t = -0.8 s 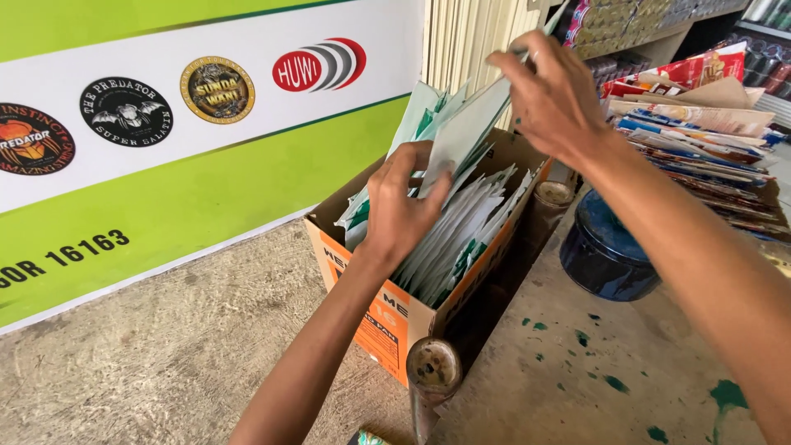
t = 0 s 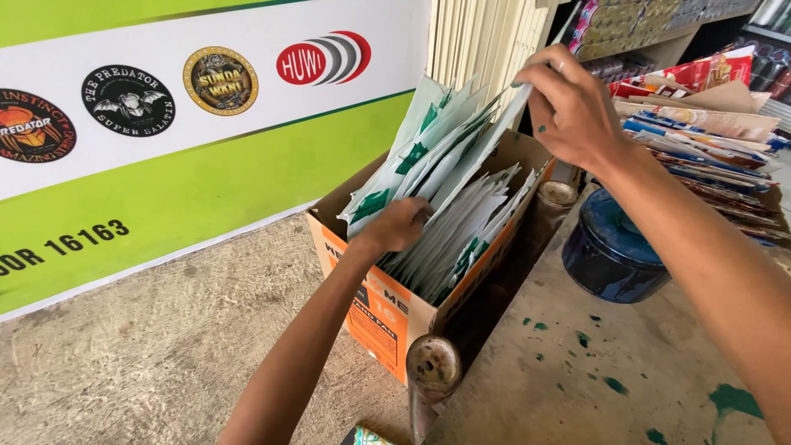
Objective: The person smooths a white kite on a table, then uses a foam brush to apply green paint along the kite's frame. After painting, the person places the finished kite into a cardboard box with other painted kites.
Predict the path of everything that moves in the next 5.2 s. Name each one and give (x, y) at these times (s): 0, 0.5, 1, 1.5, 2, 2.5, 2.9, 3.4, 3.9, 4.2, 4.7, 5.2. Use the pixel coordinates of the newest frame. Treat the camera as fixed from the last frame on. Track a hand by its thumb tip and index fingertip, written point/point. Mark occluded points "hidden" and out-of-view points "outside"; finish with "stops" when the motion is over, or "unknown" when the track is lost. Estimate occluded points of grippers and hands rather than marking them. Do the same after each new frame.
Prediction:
white kite with green paint: (480, 155) (465, 163) (473, 147) (483, 160) (462, 186) (443, 199) (444, 201) (453, 196) (452, 198) (454, 197) stops
left hand: (412, 222)/(433, 216) (417, 226)/(414, 218) (412, 223)/(399, 200) (419, 229)/(397, 198) (404, 201)/(406, 204) (442, 207)/(435, 191) (436, 212)/(432, 205) (434, 216)/(426, 213) (431, 218)/(425, 217) (434, 221)/(426, 218) (428, 230)/(424, 226) (434, 229)/(427, 222)
right hand: (548, 105)/(521, 82) (519, 108)/(501, 88) (532, 95)/(517, 81) (567, 56)/(550, 59) (515, 129)/(502, 107) (473, 175)/(463, 158) (472, 175)/(462, 157) (481, 176)/(468, 168) (479, 175)/(465, 168) (481, 174)/(467, 167) (489, 180)/(476, 174) (494, 190)/(480, 170)

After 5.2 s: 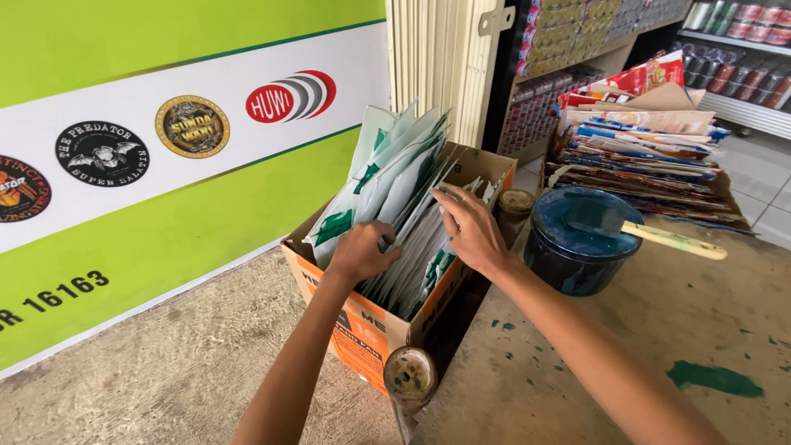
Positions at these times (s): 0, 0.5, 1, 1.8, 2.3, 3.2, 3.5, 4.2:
left hand: (398, 247)/(391, 242) (400, 245)/(377, 251) (403, 251)/(378, 257) (534, 325)/(518, 324) (754, 441)/(758, 418) outside/(777, 421) outside/(779, 421) outside/(774, 421)
right hand: (446, 206)/(431, 189) (451, 246)/(440, 232) (451, 249)/(439, 242) (546, 318)/(543, 294) outside outside outside outside

